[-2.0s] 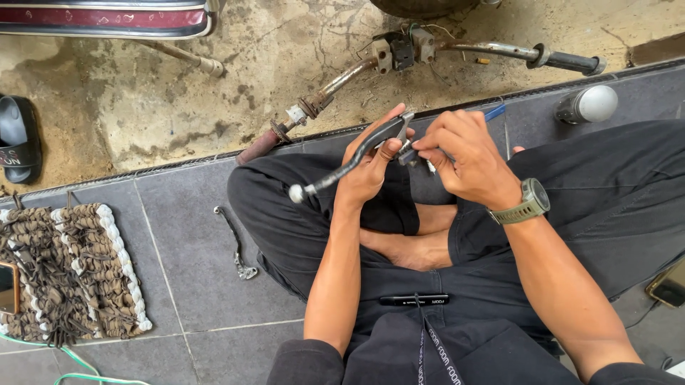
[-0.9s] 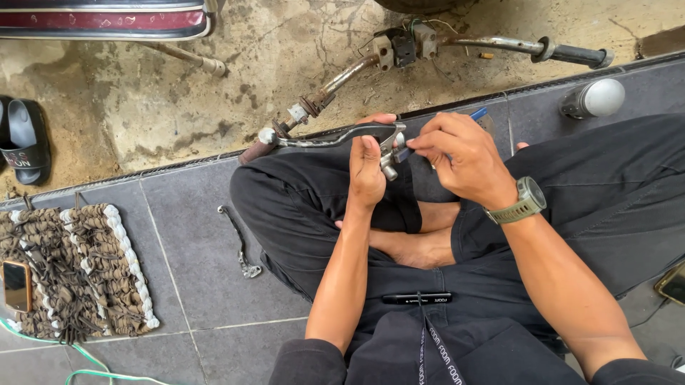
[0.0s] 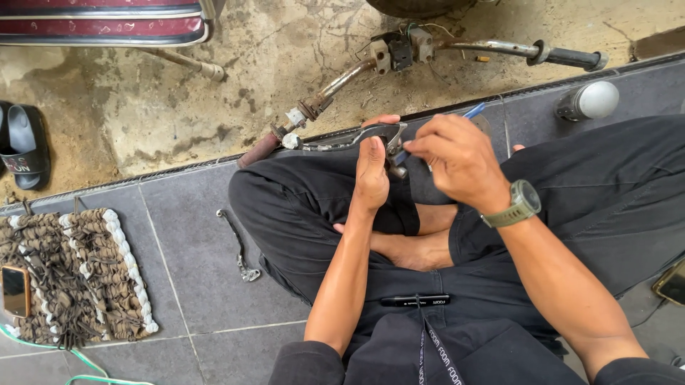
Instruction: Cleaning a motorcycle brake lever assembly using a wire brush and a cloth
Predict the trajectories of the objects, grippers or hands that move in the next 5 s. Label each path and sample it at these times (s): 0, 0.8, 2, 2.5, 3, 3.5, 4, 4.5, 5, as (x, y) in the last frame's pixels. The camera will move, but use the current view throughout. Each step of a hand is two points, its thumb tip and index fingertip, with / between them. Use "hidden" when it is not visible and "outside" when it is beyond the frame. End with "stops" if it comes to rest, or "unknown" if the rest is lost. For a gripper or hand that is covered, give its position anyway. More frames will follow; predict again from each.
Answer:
left hand: (370, 137)/(395, 118) (368, 141)/(390, 118) (367, 141)/(389, 118) (366, 140)/(391, 118) (369, 141)/(394, 121) (362, 141)/(389, 122) (368, 142)/(392, 122) (363, 143)/(388, 123) (357, 143)/(388, 127)

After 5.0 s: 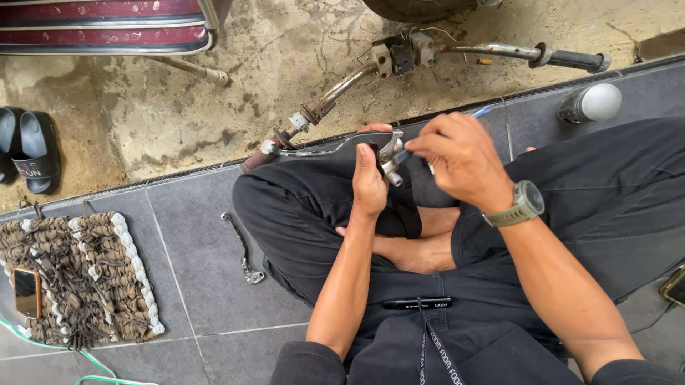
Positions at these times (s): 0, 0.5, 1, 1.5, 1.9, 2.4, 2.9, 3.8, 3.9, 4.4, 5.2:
black brake lever with silver mount: (375, 139) (370, 136) (365, 135) (355, 135) (353, 134) (358, 137) (349, 133) stops
blue-handled wire brush: (443, 134) (446, 134) (426, 159) (430, 160) (427, 158) (422, 158) (422, 155) (422, 165) (430, 150) (422, 155) (426, 151)
left hand: (355, 145)/(387, 128) (349, 139)/(384, 130) (342, 137)/(376, 125) (331, 140)/(363, 125) (327, 139)/(363, 125) (342, 146)/(372, 127) (330, 144)/(360, 125) (328, 139)/(353, 119) stops
right hand: (413, 143)/(415, 151) (418, 141)/(417, 143) (401, 166)/(400, 165) (409, 163)/(410, 166) (405, 158)/(406, 163) (402, 155)/(404, 165) (399, 150)/(400, 160) (401, 159)/(402, 166) (409, 147)/(410, 155) (400, 153)/(401, 160) (401, 153)/(401, 158)

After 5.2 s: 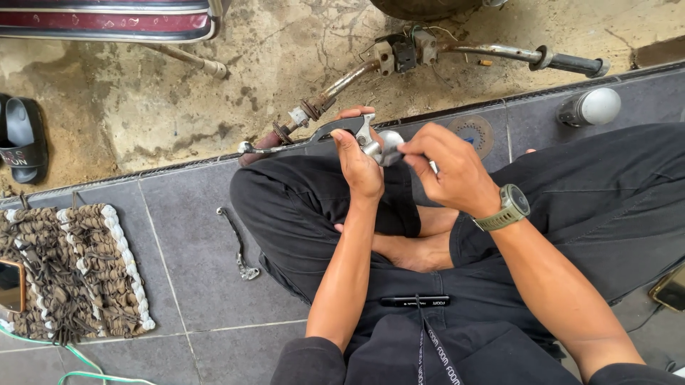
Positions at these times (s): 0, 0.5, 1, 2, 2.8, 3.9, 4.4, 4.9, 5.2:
black brake lever with silver mount: (352, 125) (355, 126) (357, 125) (358, 128) (371, 131) stops
left hand: (332, 133)/(358, 116) (333, 133)/(360, 117) (337, 133)/(361, 116) (338, 133)/(366, 118) (353, 134)/(389, 124) (354, 133)/(383, 117) (358, 135)/(388, 122) stops
right hand: (405, 150)/(405, 155) (408, 148)/(405, 145) (405, 157)/(398, 153) (411, 144)/(405, 138) (404, 147)/(406, 152) (412, 141)/(408, 145) (410, 144)/(410, 146) (407, 150)/(405, 149) (410, 144)/(410, 140)

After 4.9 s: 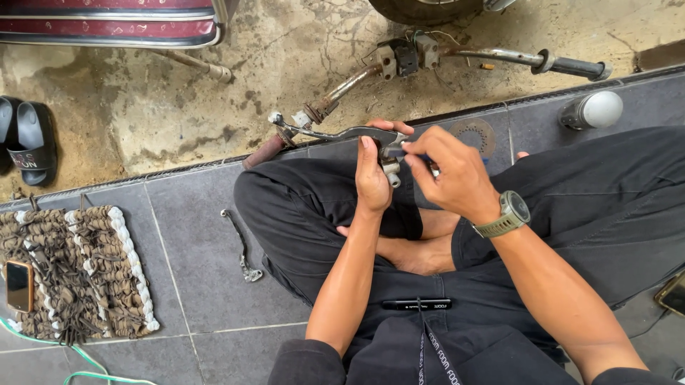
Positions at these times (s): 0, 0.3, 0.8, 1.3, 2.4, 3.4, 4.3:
black brake lever with silver mount: (378, 135) (379, 134) (380, 134) (379, 134) (379, 136) (391, 133) (393, 130)
blue-handled wire brush: (436, 157) (439, 155) (440, 154) (441, 155) (432, 163) (429, 132) (428, 130)
left hand: (364, 137)/(392, 128) (366, 138)/(394, 129) (366, 138)/(393, 128) (364, 139)/(392, 127) (363, 138)/(392, 126) (382, 135)/(401, 119) (386, 131)/(403, 113)
right hand: (409, 154)/(408, 153) (412, 149)/(412, 144) (413, 147)/(413, 140) (415, 148)/(416, 145) (412, 156)/(407, 151) (419, 143)/(425, 119) (417, 138)/(425, 116)

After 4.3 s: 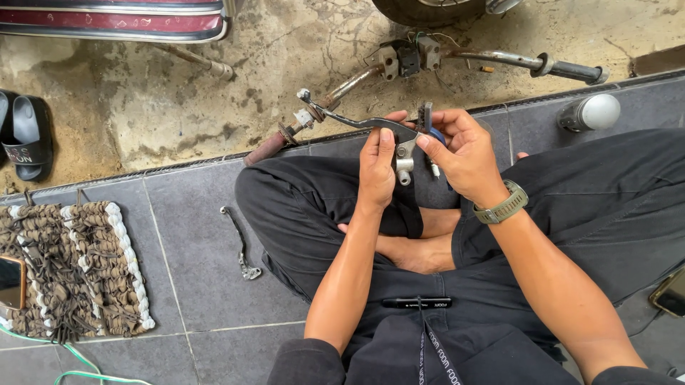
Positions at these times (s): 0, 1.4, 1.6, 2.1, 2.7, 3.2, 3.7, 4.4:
blue-handled wire brush: (430, 130) (441, 157) (434, 152) (433, 155) (433, 153) (434, 152) (432, 162) (435, 153)
left hand: (388, 131)/(405, 114) (380, 131)/(392, 111) (381, 132)/(389, 113) (372, 130)/(375, 116) (370, 128)/(374, 130) stops
right hand: (419, 138)/(427, 117) (422, 149)/(421, 138) (419, 146)/(415, 137) (418, 147)/(415, 144) (419, 146)/(415, 145) (419, 146)/(418, 144) (414, 156)/(414, 156) (420, 145)/(419, 144)

